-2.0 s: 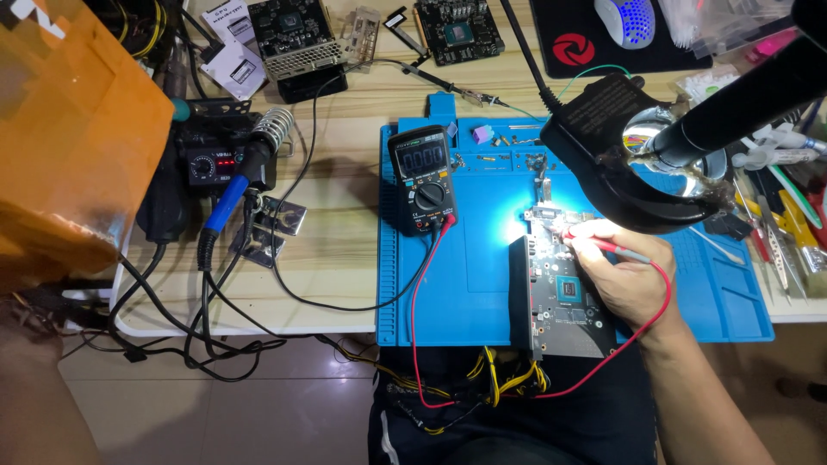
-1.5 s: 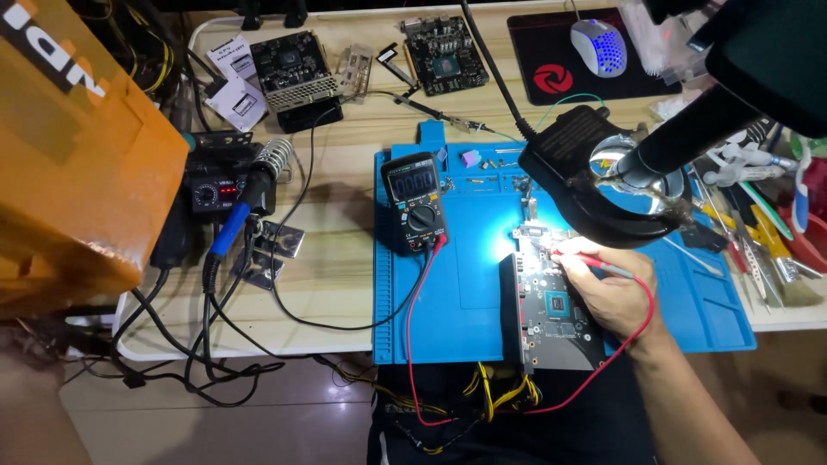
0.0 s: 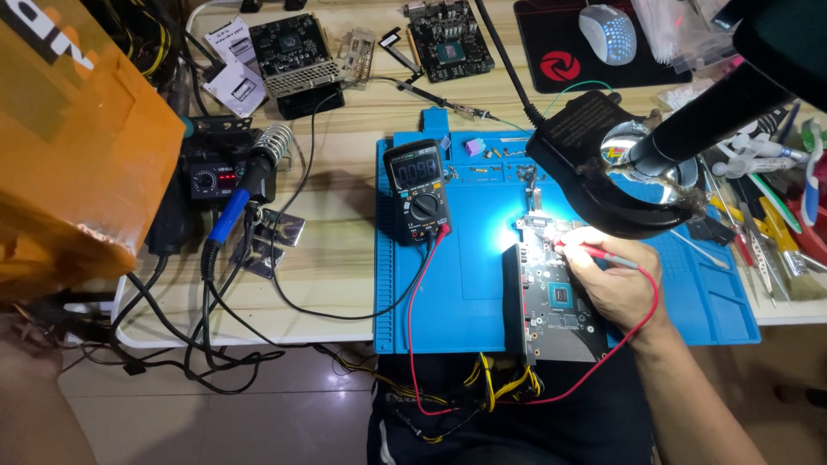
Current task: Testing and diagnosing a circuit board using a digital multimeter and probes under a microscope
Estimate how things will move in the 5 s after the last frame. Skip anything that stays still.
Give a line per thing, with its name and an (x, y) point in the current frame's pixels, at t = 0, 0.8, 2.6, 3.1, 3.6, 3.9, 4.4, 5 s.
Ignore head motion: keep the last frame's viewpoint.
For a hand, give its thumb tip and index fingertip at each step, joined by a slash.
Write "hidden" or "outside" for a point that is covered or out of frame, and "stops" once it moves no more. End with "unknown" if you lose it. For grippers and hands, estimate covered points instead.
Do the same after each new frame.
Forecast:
red multimeter probe: (600, 254) (600, 255) (605, 252) (607, 247) (604, 247) (601, 250) (596, 255) (574, 255)
left hand: (10, 312)/(15, 305) (6, 309)/(21, 287) unknown
right hand: (571, 247)/(564, 243) (572, 248)/(567, 246) (570, 246)/(574, 239) (582, 244)/(572, 241) (577, 245)/(572, 240) (574, 247)/(573, 238) (584, 252)/(567, 242) (567, 264)/(552, 237)

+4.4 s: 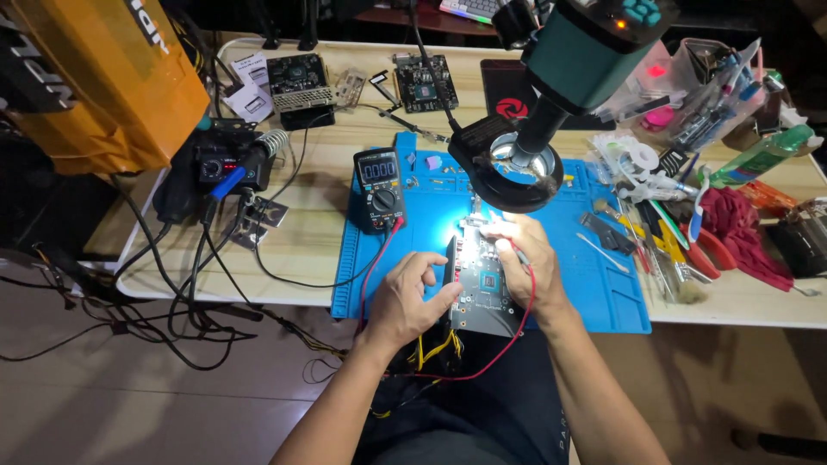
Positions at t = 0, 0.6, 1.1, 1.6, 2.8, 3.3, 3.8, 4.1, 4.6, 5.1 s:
red multimeter probe: (509, 243) (496, 244) (492, 245) (492, 243) (504, 245) (512, 249) stops
right hand: (500, 240)/(488, 232) (490, 252)/(480, 230) (489, 249)/(478, 235) (488, 250)/(476, 235) (494, 244)/(487, 234) (494, 243)/(497, 244) (496, 243)/(499, 244) stops

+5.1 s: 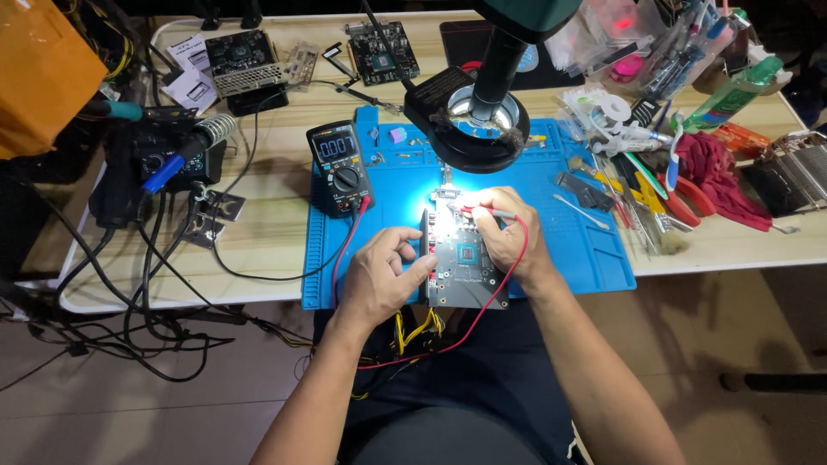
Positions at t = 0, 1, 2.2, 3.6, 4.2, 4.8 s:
red multimeter probe: (494, 212) (493, 211) (489, 212) (489, 211) (489, 213) (517, 207)
right hand: (475, 209)/(479, 210) (476, 210)/(479, 209) (476, 209)/(478, 211) (474, 209)/(471, 208) (473, 210)/(470, 209) (518, 246)/(520, 229)

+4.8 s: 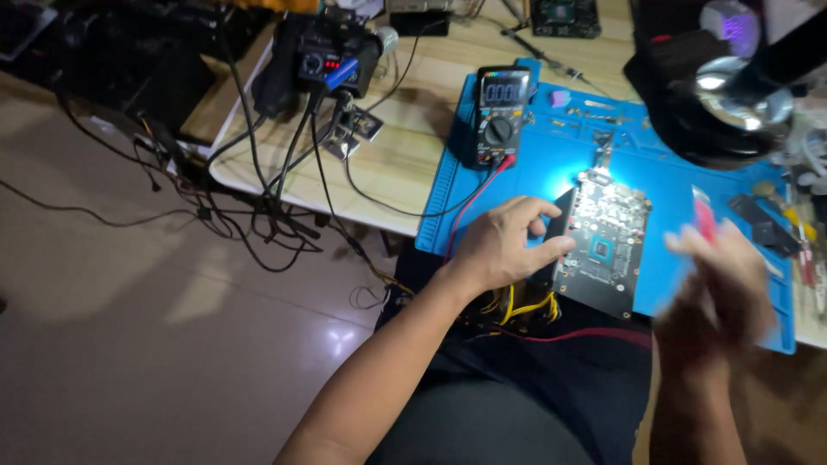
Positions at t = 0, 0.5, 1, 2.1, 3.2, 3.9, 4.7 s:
red multimeter probe: (704, 220) (608, 419) (605, 395) (598, 385) (597, 384) (686, 195) (663, 204)
left hand: (567, 246)/(557, 220) (566, 247)/(558, 224) (539, 192)/(543, 184) (508, 132)/(489, 136) (506, 134)/(492, 140) (507, 136)/(493, 142) (509, 137)/(497, 133)
right hand: (690, 263)/(693, 245) (596, 412)/(592, 401) (597, 395)/(594, 373) (586, 386)/(589, 371) (588, 385)/(589, 369) (657, 189)/(671, 187) (626, 192)/(641, 187)

